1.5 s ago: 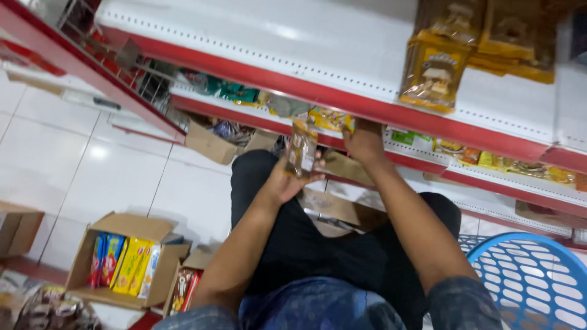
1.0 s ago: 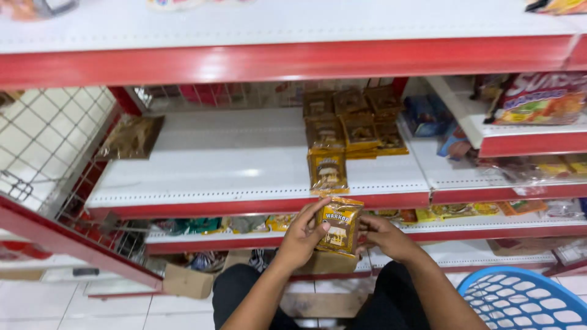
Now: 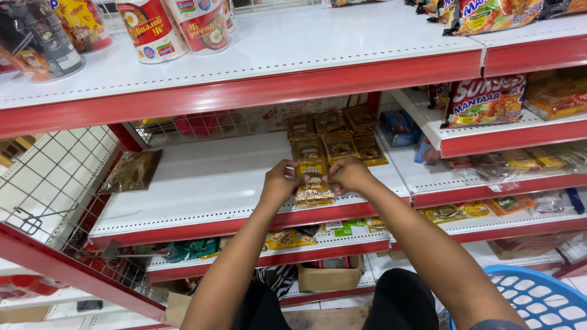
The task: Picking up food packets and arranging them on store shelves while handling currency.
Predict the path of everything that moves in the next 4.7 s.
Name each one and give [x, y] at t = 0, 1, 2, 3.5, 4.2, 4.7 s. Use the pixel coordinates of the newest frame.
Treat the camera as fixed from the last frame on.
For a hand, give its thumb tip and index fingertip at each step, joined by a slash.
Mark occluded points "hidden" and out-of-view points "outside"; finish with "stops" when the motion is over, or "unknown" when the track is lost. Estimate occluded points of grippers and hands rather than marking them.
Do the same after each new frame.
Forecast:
brown and yellow Warkop sachet: hidden hidden hidden hidden [387, 279] [253, 269]
left hand: [308, 178]/[296, 167] [309, 176]/[299, 161] outside [489, 316]/[487, 317] [372, 294]/[378, 280] [240, 268]/[247, 259]
right hand: [323, 177]/[330, 176] [329, 180]/[331, 161] outside outside [392, 301]/[395, 282] [276, 259]/[278, 248]

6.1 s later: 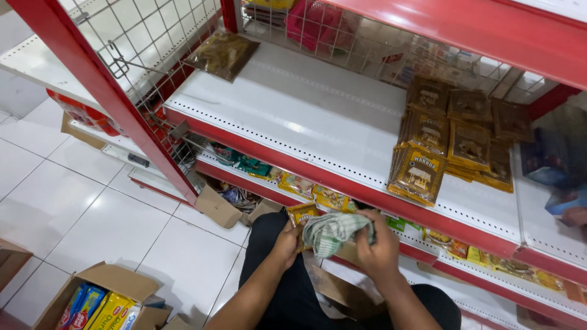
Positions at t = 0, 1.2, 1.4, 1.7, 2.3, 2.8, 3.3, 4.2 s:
brown and yellow Warkop sachet: [302, 218] [314, 227] [314, 243] [302, 222] [290, 225] [280, 227] [287, 220] [294, 213]
pale green checked cloth: [334, 232] [323, 239] [332, 230] [308, 248] [293, 231] [292, 185] stops
black handheld barcode scanner: [367, 205] [367, 205] [367, 205] [367, 205] [367, 205] [367, 205] [356, 214] [330, 238]
left hand: [303, 221]/[307, 211] [308, 228]/[319, 219] [308, 229]/[321, 225] [290, 220]/[312, 223] [268, 221]/[296, 211] [262, 213]/[287, 206] [269, 207]/[292, 202] [277, 208]/[293, 202]
right hand: [358, 226]/[356, 215] [333, 262]/[336, 247] [343, 245]/[343, 235] [324, 264]/[301, 252] [301, 250]/[293, 227] [306, 191]/[300, 175] [343, 187]/[351, 173] [328, 254]/[332, 239]

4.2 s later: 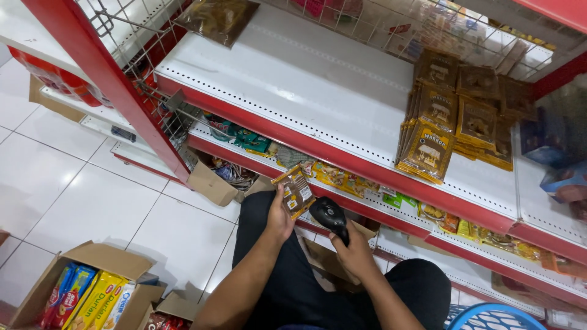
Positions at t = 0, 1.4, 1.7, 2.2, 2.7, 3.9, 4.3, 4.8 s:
brown and yellow Warkop sachet: [295, 191] [317, 204] [346, 238] [398, 258] [471, 206] [448, 188] [459, 194] [459, 194]
black handheld barcode scanner: [330, 216] [364, 190] hidden hidden hidden hidden hidden hidden
left hand: [278, 185]/[294, 179] [311, 209]/[301, 186] [341, 248]/[336, 214] [377, 275]/[381, 244] [394, 151]/[392, 137] [387, 161]/[380, 142] [371, 150]/[369, 141] outside
right hand: [331, 233]/[334, 218] [337, 200]/[333, 201] [348, 250]/[354, 240] [405, 275]/[408, 264] [474, 212]/[497, 203] [446, 192]/[456, 184] [489, 234]/[495, 215] outside

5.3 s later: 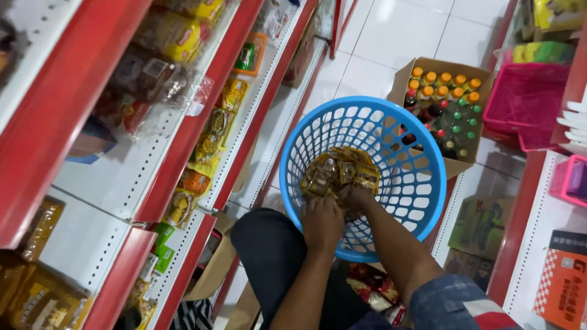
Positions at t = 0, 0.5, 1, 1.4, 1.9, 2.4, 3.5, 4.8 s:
brown and yellow Warkop sachet: hidden hidden hidden hidden [329, 248] outside outside outside
left hand: [334, 204]/[332, 205] [345, 200]/[343, 198] [347, 203]/[346, 205] [338, 205]/[338, 207] [314, 278]/[308, 252] outside outside outside
right hand: [346, 203]/[348, 195] [334, 185]/[331, 168] [329, 184]/[330, 177] [346, 178]/[346, 173] [333, 257]/[328, 245] outside outside outside

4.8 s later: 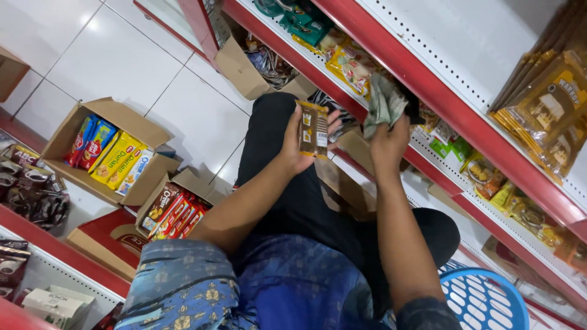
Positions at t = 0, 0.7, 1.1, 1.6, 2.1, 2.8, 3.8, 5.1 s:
brown and yellow Warkop sachet: [313, 129] [339, 128] [337, 124] [342, 126] [355, 142] outside outside outside
pale green checked cloth: [384, 104] [341, 69] stops
black handheld barcode scanner: [413, 108] [391, 133] [381, 145] [401, 112] hidden hidden hidden hidden
left hand: [293, 106]/[326, 105] [327, 112]/[341, 115] [320, 111]/[338, 113] [321, 119]/[344, 114] [352, 137]/[354, 133] [511, 188]/[533, 167] [543, 247]/[546, 235] [528, 289]/[558, 287]
right hand: [384, 119]/[391, 101] [396, 79]/[421, 64] [377, 166]/[377, 165] [390, 128]/[410, 117] [400, 108]/[407, 109] outside outside [547, 281]/[548, 271]

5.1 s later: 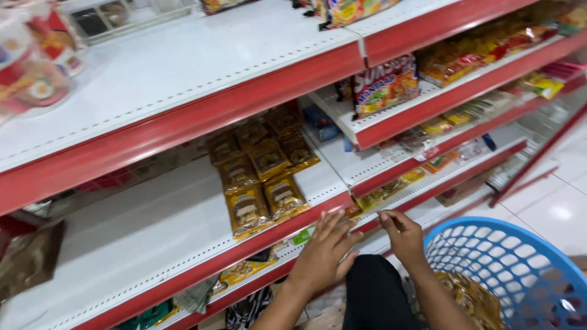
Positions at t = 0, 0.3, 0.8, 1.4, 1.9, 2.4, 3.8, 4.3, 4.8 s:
brown and yellow Warkop sachet: hidden hidden hidden hidden hidden hidden [265, 289] outside [220, 327]
pale green checked cloth: [194, 297] [194, 297] [194, 297] [194, 297] [194, 297] [194, 297] [194, 297] [187, 292] [183, 321]
left hand: [355, 252]/[357, 232] [454, 292]/[456, 264] [441, 282]/[433, 284] [449, 280]/[442, 281] [450, 285]/[443, 284] [448, 281]/[443, 281] [258, 300]/[258, 286] outside outside/[200, 316]
right hand: [383, 216]/[379, 211] [470, 274]/[467, 276] [440, 308]/[442, 306] [433, 309]/[436, 309] [419, 290]/[422, 292] [411, 295]/[411, 290] [286, 297]/[289, 311] [197, 291]/[186, 277] [193, 322]/[172, 301]

